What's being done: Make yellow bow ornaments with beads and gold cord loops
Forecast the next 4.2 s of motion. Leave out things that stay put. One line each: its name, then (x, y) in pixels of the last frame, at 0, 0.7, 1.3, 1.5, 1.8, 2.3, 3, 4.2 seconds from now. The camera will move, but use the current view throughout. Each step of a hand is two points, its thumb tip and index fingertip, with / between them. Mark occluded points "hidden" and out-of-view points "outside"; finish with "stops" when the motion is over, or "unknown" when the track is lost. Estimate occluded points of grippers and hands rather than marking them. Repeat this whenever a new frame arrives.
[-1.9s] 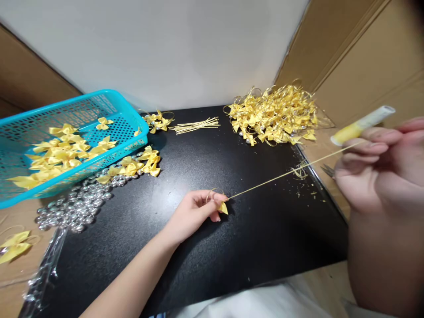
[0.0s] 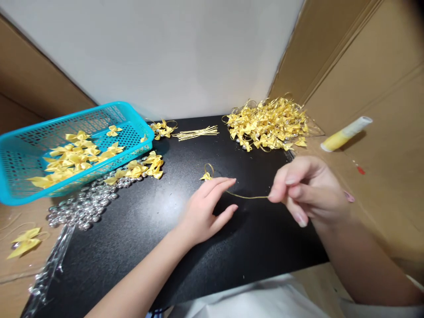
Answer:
yellow ribbon bow with bead and gold loop: (207, 177) (207, 177) (207, 177) (207, 177) (212, 187) stops
gold thread with needle: (248, 197) (219, 189) (226, 192) (223, 187) (213, 188) (227, 200) (218, 193) (219, 196)
left hand: (229, 204)/(234, 184) (202, 175)/(208, 179) (225, 197)/(227, 202) (202, 183)/(201, 192) (187, 176)/(189, 183) (234, 212)/(238, 218) (214, 193)/(218, 200) (217, 196)/(221, 201)
right hand: (289, 190)/(288, 185) (223, 195)/(221, 196) (223, 185)/(224, 182) (232, 184)/(234, 181) (229, 200)/(231, 195) (220, 192)/(221, 187) (227, 191)/(220, 194) (228, 197)/(222, 200)

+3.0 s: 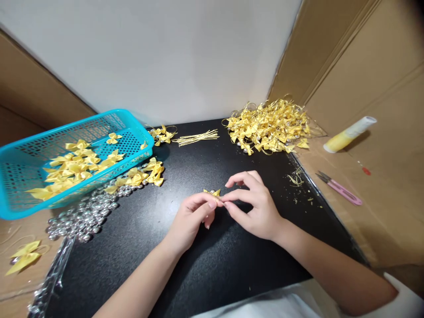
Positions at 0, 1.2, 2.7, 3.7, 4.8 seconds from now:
gold thread with needle: (220, 201) (221, 205) (221, 187) (229, 187) (222, 191)
left hand: (216, 201)/(220, 208) (219, 204)/(224, 209) (217, 190)/(220, 190) (207, 191)/(200, 202) (215, 192)/(206, 200)
right hand: (229, 199)/(222, 202) (230, 205)/(224, 209) (224, 181)/(224, 185) (246, 184)/(247, 188) (227, 197)/(223, 191)

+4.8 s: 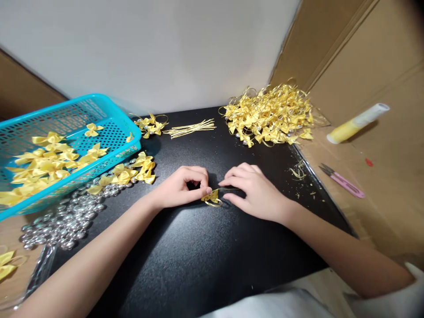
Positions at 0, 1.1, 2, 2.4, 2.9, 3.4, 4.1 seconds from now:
gold thread with needle: (221, 188) (218, 196) (225, 188) (223, 187) (225, 184) (232, 179) (219, 193)
left hand: (214, 190)/(204, 198) (211, 186)/(208, 189) (221, 193)/(223, 181) (220, 192)/(219, 178) (215, 194)/(216, 187) (214, 195)/(213, 189) (215, 199)/(211, 194)
right hand: (227, 194)/(222, 188) (223, 197)/(222, 200) (230, 185)/(231, 192) (228, 186)/(229, 193) (234, 180)/(234, 188) (236, 180)/(235, 180) (221, 190)/(223, 195)

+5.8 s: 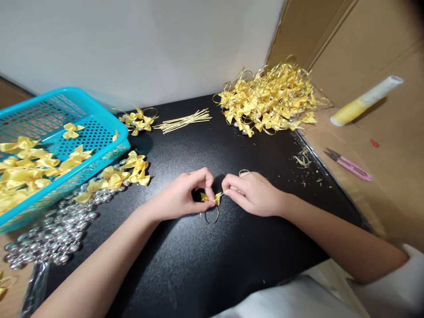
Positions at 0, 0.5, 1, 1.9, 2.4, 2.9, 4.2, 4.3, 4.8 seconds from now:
yellow ribbon bow with bead and gold loop: (213, 198) (208, 190) (206, 187) (220, 188) (221, 188) (221, 190) (220, 193) stops
gold thread with needle: (232, 184) (228, 200) (231, 197) (242, 153) stops
pink thread snips: (348, 165) (348, 165) (348, 165) (350, 164) (303, 166) (243, 189) (333, 153) (334, 153) (338, 156)
left hand: (216, 204)/(208, 193) (210, 196)/(202, 188) (211, 190)/(198, 182) (220, 192)/(229, 192) (222, 195)/(229, 186) (222, 196)/(231, 187) (204, 184)/(213, 170) (207, 196)/(213, 180) (216, 191)/(205, 166)
right hand: (227, 191)/(228, 196) (231, 203)/(251, 210) (236, 199)/(259, 209) (333, 164)/(341, 164) (304, 170)/(300, 169) (245, 190)/(247, 193) (326, 151)/(330, 154) (326, 152)/(333, 152) (210, 195)/(207, 193)

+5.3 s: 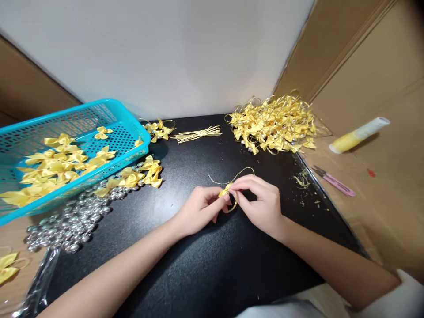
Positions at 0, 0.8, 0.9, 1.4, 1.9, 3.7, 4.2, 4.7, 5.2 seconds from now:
yellow ribbon bow with bead and gold loop: (225, 193) (228, 190) (228, 190) (228, 191) (227, 193) hidden (233, 202) stops
pink thread snips: (334, 181) (334, 181) (334, 181) (334, 181) (334, 181) (273, 194) (252, 202) stops
right hand: (236, 188)/(231, 194) (239, 185)/(236, 191) (237, 187)/(235, 193) (233, 191)/(232, 199) (236, 187)/(233, 194) (277, 196)/(276, 192) (253, 204)/(255, 202) (253, 206)/(255, 201) (251, 207)/(254, 206)

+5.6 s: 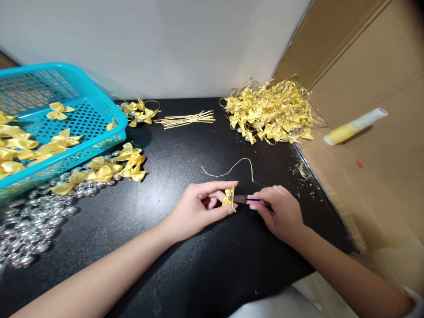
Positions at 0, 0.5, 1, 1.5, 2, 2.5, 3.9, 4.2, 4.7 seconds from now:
pink thread snips: (254, 200) (255, 201) (259, 198) (264, 200) (262, 201) (259, 200) (347, 181) stops
left hand: (234, 209)/(238, 186) (234, 209)/(238, 187) (235, 211)/(232, 194) (234, 211)/(230, 203) (236, 212)/(228, 210) (239, 211)/(226, 211) (234, 208)/(228, 195) (232, 204)/(227, 196) (231, 200)/(226, 196)
right hand: (250, 203)/(250, 201) (251, 202)/(251, 201) (257, 199)/(255, 196) (262, 203)/(259, 198) (259, 203)/(256, 200) (256, 201)/(255, 200) (237, 196)/(233, 194) (240, 194)/(240, 200) (244, 189)/(244, 195)

